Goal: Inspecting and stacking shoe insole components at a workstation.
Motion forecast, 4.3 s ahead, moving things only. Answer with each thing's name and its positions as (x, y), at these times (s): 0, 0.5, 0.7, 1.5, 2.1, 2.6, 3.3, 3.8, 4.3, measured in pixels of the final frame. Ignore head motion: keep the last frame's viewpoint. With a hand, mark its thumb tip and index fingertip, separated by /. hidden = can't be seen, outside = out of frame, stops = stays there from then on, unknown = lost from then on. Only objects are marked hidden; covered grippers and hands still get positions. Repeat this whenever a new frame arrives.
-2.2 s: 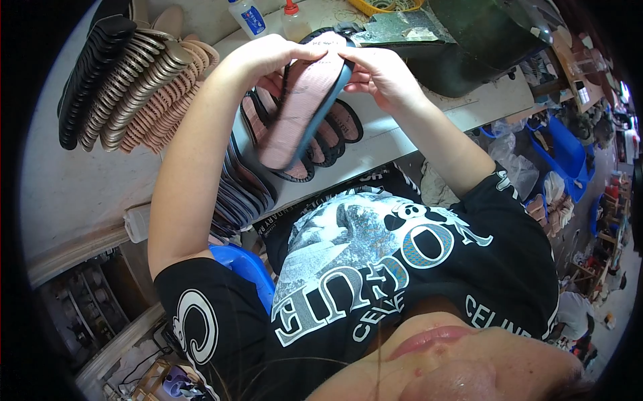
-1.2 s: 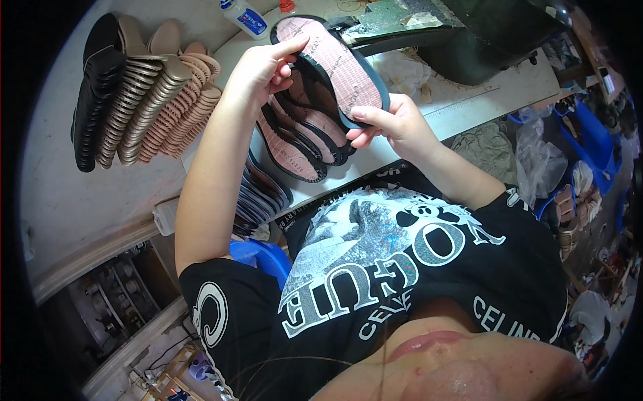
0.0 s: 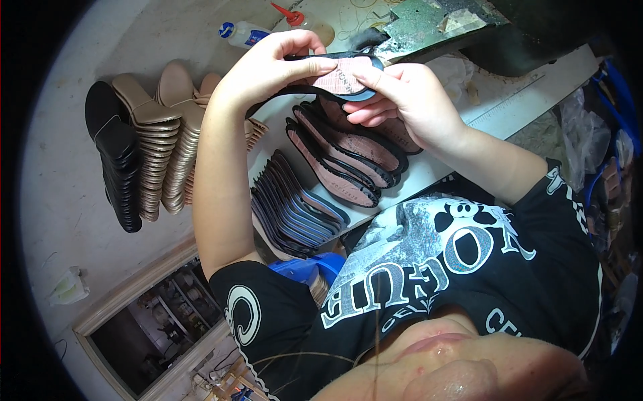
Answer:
pink insole with black edging: (320, 78) (308, 114) (326, 143) (403, 110) (327, 219) (319, 192) (299, 180) stops
pink insole with black edging: (310, 194) (310, 194) (310, 194) (310, 194) (310, 194) (310, 194) (310, 194) (296, 175) (285, 211)
left hand: (332, 66)/(323, 66) (334, 74)/(325, 86) (344, 79)/(334, 98) (353, 58)/(331, 97) (290, 145)/(314, 161) (264, 154)/(283, 136) (331, 181)/(318, 183) (313, 163)/(305, 164) (335, 195)/(328, 205)
right hand: (364, 66)/(352, 95) (363, 62)/(349, 80) (366, 63)/(354, 83) (440, 116)/(426, 122) (363, 251)/(369, 235) (354, 230)/(353, 203) (365, 163)/(359, 161) (383, 169)/(375, 168) (362, 171)/(341, 161)

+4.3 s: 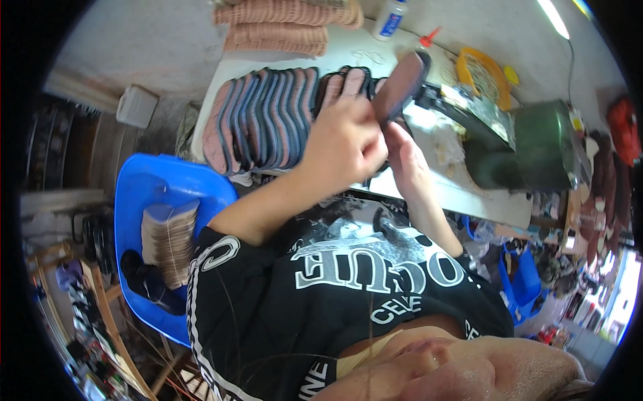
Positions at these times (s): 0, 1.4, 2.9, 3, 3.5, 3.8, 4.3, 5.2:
pink insole with black edging: (392, 98) (433, 117) (448, 81) (448, 81) (450, 82) (449, 83) (436, 81) (459, 129)
left hand: (375, 136)/(362, 137) (427, 92)/(409, 81) (430, 75)/(425, 73) (429, 75)/(423, 72) (432, 70)/(420, 65) (433, 67)/(422, 63) (426, 68)/(412, 65) (433, 100)/(408, 98)
right hand: (401, 142)/(382, 125) (421, 150)/(406, 143) (452, 99)/(432, 95) (454, 100)/(434, 95) (458, 91)/(435, 86) (449, 93)/(432, 89) (451, 92)/(435, 89) (436, 119)/(429, 120)

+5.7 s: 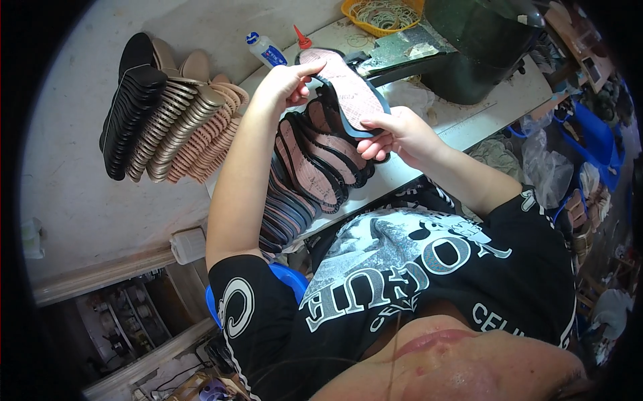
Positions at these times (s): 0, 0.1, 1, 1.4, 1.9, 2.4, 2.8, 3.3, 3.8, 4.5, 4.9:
pink insole with black edging: (347, 88) (343, 82) (311, 74) (297, 90) (318, 135) (375, 119) (370, 95) (318, 141) (318, 165) (337, 166) (349, 159)
left hand: (326, 63)/(309, 79) (321, 57)/(304, 73) (328, 71)/(312, 67) (326, 80)/(318, 83) (340, 88)/(326, 99) (345, 75)/(335, 98) (337, 62)/(320, 86) (270, 97)/(306, 101) (282, 140)/(320, 140) (295, 141)/(337, 144) (341, 142)/(357, 146)
right hand: (366, 119)/(360, 134) (361, 109)/(355, 124) (345, 70)/(336, 87) (345, 73)/(338, 87) (350, 71)/(344, 85) (375, 101)/(370, 111) (397, 87)/(387, 99) (350, 148)/(345, 153) (344, 157)/(341, 147) (350, 160)/(357, 154) (361, 152)/(371, 148)

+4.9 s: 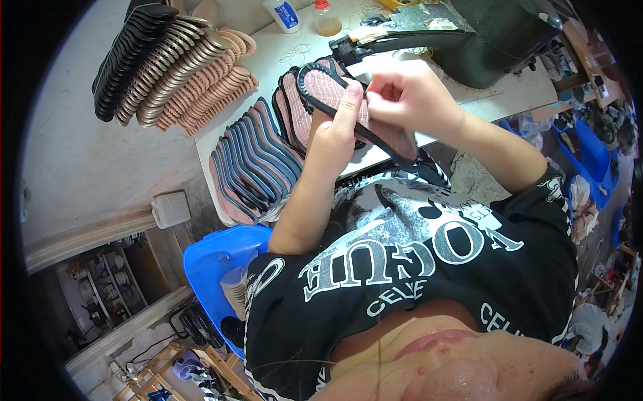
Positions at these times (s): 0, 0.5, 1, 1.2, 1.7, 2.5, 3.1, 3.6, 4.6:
pink insole with black edging: (358, 110) (357, 106) (360, 103) (364, 101) (359, 107) (371, 106) (372, 80) (359, 51) (290, 120)
left hand: (353, 90)/(367, 100) (368, 98)/(360, 90) (374, 113)/(357, 84) (375, 112)/(361, 82) (376, 108)/(356, 83) (376, 98)/(353, 70) (344, 39)/(326, 39) (332, 16)/(315, 24) (305, 157)/(295, 154)
right hand: (372, 104)/(382, 102) (377, 92)/(382, 101) (380, 104)/(382, 100) (384, 103)/(387, 97) (384, 98)/(389, 101) (388, 94)/(399, 96) (403, 109)/(384, 114) (387, 59)/(370, 68) (336, 163)/(352, 158)

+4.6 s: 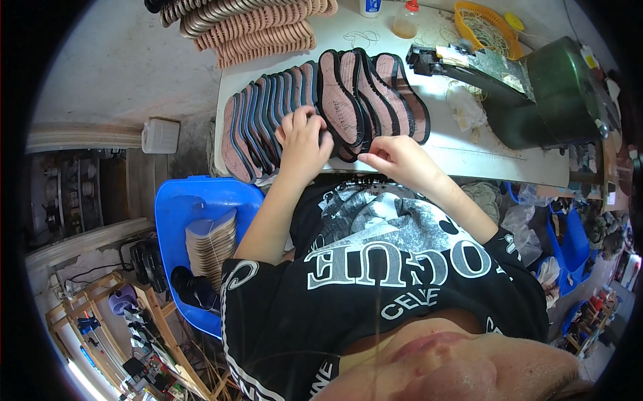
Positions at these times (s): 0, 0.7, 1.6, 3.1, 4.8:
pink insole with black edging: (310, 95) (310, 101) (361, 109) (403, 102) (446, 56)
left hand: (330, 138)/(322, 132) (318, 122)/(316, 108) (353, 100)/(335, 85) (404, 108)/(399, 92) (407, 25)/(412, 3)
right hand: (364, 158)/(378, 159) (358, 174)/(366, 172) (389, 152)/(381, 129) (406, 127)/(401, 131) (438, 75)/(416, 72)

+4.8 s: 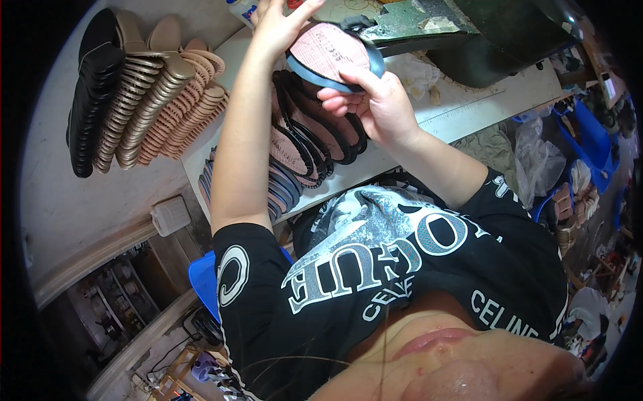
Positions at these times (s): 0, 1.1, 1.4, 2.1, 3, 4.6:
pink insole with black edging: (330, 55) (291, 82) (330, 102) (350, 72) (337, 41) (333, 119)
left hand: (293, 30)/(283, 6) (320, 43)/(307, 53) (337, 47)/(318, 68) (335, 47)/(318, 64) (325, 33)/(331, 8) (340, 51)/(328, 74)
right hand: (340, 75)/(319, 84) (346, 40)/(329, 51) (345, 76)/(338, 77) (373, 106)/(364, 111) (338, 53)/(325, 63) (365, 72)/(353, 88)

